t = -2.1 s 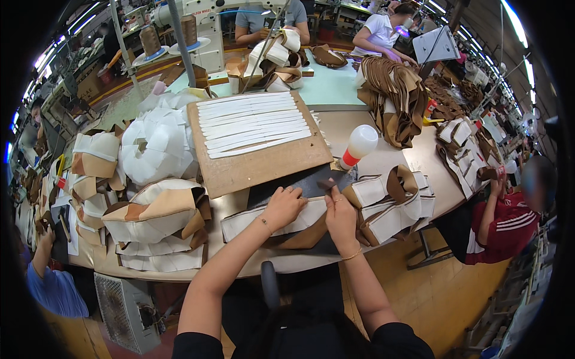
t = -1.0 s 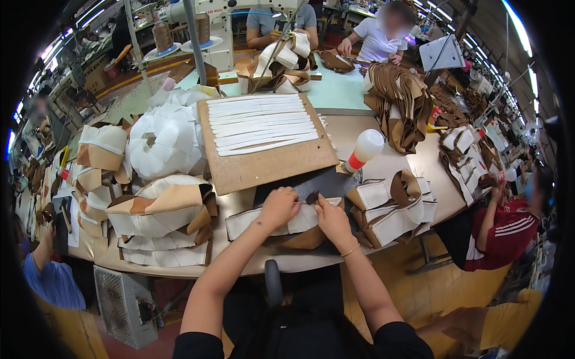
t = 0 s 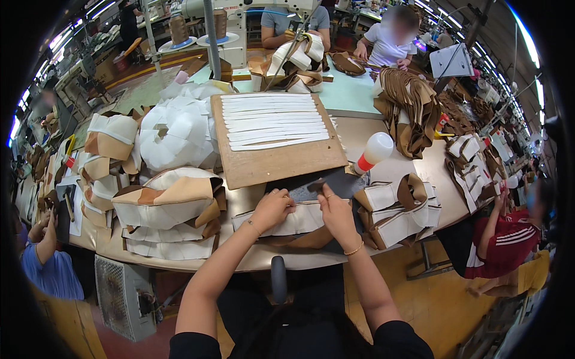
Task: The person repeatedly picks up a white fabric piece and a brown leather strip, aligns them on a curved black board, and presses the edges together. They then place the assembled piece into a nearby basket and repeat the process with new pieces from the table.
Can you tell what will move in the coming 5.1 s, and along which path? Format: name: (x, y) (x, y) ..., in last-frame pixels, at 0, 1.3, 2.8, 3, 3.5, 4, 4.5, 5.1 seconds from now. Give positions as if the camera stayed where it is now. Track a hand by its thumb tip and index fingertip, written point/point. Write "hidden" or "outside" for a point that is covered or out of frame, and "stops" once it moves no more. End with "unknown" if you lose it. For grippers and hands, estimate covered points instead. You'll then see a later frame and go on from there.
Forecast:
small hammer: (317, 187) (324, 210) (299, 218) (300, 204) (304, 202) (297, 207) (296, 199) (290, 212)
white-lined brown leather piece: (295, 223) (308, 232) (300, 236) (297, 233) (303, 228) (300, 228) (299, 228) (309, 228)
left hand: (293, 210)/(292, 206) (306, 216)/(304, 211) (286, 230)/(282, 225) (282, 229)/(279, 225) (291, 214)/(289, 210) (282, 220)/(281, 217) (274, 224)/(273, 219) (267, 224)/(265, 218)
right hand: (319, 198)/(321, 183) (328, 215)/(330, 201) (302, 227)/(304, 212) (298, 220)/(299, 204) (310, 210)/(312, 194) (302, 214)/(304, 198) (295, 214)/(297, 199) (294, 221)/(295, 207)

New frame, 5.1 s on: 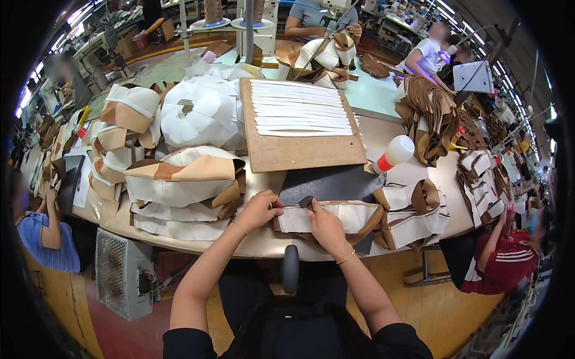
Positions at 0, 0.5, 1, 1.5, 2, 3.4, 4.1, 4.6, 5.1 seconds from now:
small hammer: (307, 203) (301, 201) (290, 202) (311, 189) (378, 210) (393, 250) (428, 231) (431, 230) (416, 229)
white-lined brown leather piece: (323, 221) (325, 220) (331, 219) (325, 212) (262, 149) (172, 161) stops
white-lined brown leather piece: (411, 196) (411, 196) (411, 196) (411, 196) (411, 196) (418, 203) (439, 210) (423, 216) (314, 208)
left hand: (282, 213)/(281, 206) (280, 214)/(279, 213) (282, 214)/(278, 212) (287, 214)/(280, 211) (262, 135)/(236, 83) (394, 218)/(388, 211) (459, 203)/(451, 192) (477, 173)/(461, 162) (270, 202)/(263, 195)
right hand: (310, 212)/(312, 199) (307, 207)/(305, 192) (298, 207)/(299, 194) (310, 200)/(312, 193) (380, 212)/(377, 205) (392, 255)/(398, 247) (423, 231)/(428, 229) (426, 226)/(430, 225) (403, 231)/(405, 229)

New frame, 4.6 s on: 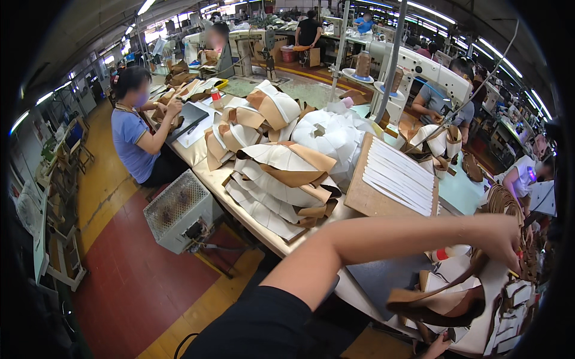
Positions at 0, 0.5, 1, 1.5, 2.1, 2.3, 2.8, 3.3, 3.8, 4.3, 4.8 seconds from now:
small hammer: (447, 337) (436, 326) (415, 291) (406, 285) (420, 273) (407, 279) (407, 271) (400, 271) (396, 267) (412, 279) (419, 276)
white-lined brown leather piece: (449, 296) (372, 259) (362, 261) (355, 264) (358, 263) (354, 265) (356, 265) (353, 264) (354, 266) (368, 283) (372, 285)
left hand: (506, 271)/(499, 261) (343, 237)/(340, 230) (385, 266)/(387, 258) (394, 277)/(396, 273) (396, 277)/(392, 274) (391, 276)/(391, 274) (385, 272)/(385, 270) (383, 272)/(385, 269) (379, 268)/(381, 266) (388, 279)/(388, 277) (390, 280)/(385, 278)
right hand: (445, 330)/(449, 332) (426, 321)/(428, 323) (407, 297)/(415, 291) (402, 293)/(410, 285) (414, 283)/(423, 275) (405, 288)/(414, 280) (404, 282)/(414, 272) (400, 279)/(409, 271) (395, 277)/(403, 267) (409, 290)/(416, 282) (408, 285)/(419, 274)

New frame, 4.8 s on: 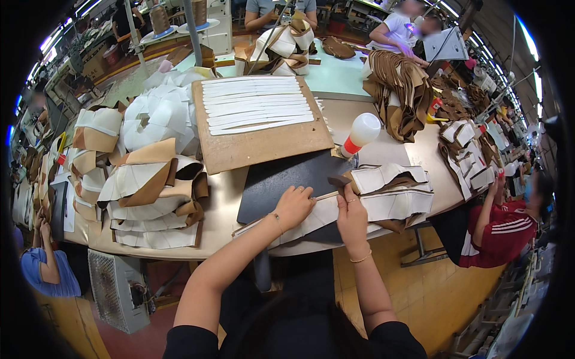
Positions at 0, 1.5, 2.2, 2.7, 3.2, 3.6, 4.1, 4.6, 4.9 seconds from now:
small hammer: (340, 184) (316, 190) (311, 189) (304, 198) (306, 193) (297, 189) (296, 182) (285, 198) (288, 193)
white-lined brown leather piece: (301, 221) (296, 224) (295, 223) (294, 225) (295, 215) (293, 213) (290, 213) stops
left hand: (314, 204)/(308, 204) (298, 214)/(295, 210) (292, 215)/(287, 215) (286, 220)/(286, 217) (288, 200)/(287, 196) (286, 204)/(282, 202) (278, 214)/(278, 205) (274, 217)/(273, 209) (269, 218)/(266, 216)
right hand: (335, 199)/(338, 182) (319, 205)/(323, 187) (312, 207)/(313, 186) (308, 210)/(310, 190) (311, 204)/(311, 187) (304, 202)/(303, 185) (297, 201)/(298, 180) (289, 212)/(293, 190) (288, 212)/(291, 190)

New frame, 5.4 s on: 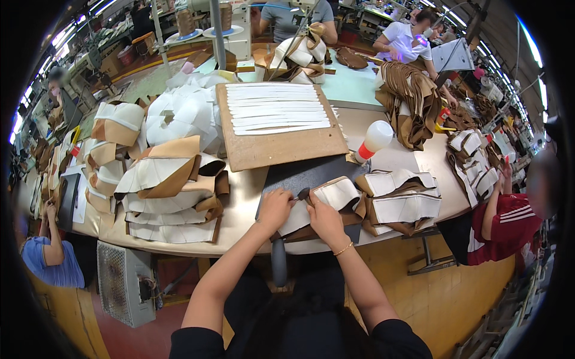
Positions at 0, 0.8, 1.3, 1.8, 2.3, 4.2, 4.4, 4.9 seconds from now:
small hammer: (305, 194) (299, 203) (292, 204) (289, 196) (285, 197) (341, 240) (337, 238) (365, 231)
white-lined brown leather piece: (313, 206) (315, 208) (314, 207) (316, 207) (317, 208) (158, 166) (178, 165) (178, 165)
left hand: (291, 203)/(291, 200) (283, 216)/(284, 210) (277, 218)/(276, 213) (275, 220)/(274, 218) (273, 226)/(271, 222) (91, 154)/(90, 137) (114, 166)/(112, 157) (352, 183)/(347, 178)
right hand: (312, 203)/(313, 186) (305, 215)/(304, 194) (299, 216)/(297, 197) (293, 213)/(290, 190) (286, 214)/(285, 192) (338, 230)/(336, 222) (333, 228)/(331, 221) (358, 232)/(363, 223)

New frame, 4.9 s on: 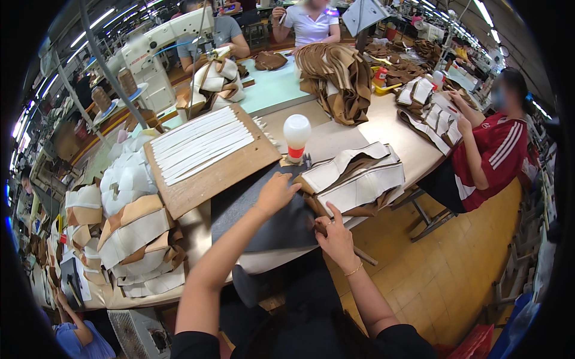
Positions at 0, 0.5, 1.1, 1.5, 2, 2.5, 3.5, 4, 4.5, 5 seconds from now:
small hammer: (323, 229) (329, 226) (329, 220) (328, 216) (362, 204) (320, 223) (302, 209) (311, 206) (309, 209) (310, 199)
white-lined brown leather piece: (341, 165) (360, 145) (331, 162) (248, 229) (255, 234) (253, 237) stops
left hand: (294, 187)/(289, 182) (350, 123)/(340, 127) (297, 111)/(291, 104) (193, 225)/(192, 219) (223, 224)/(219, 212) (281, 224)/(280, 218) (282, 217)/(286, 206) (298, 216)/(299, 208) (299, 215)/(298, 212) (299, 216)/(296, 213)
right hand: (317, 232)/(319, 222) (323, 230)/(323, 215) (321, 222)/(331, 203) (328, 221)/(332, 210) (356, 209)/(360, 202) (320, 228)/(323, 219) (303, 222)/(305, 205) (316, 218)/(319, 204) (314, 221)/(316, 205) (312, 213)/(314, 196)

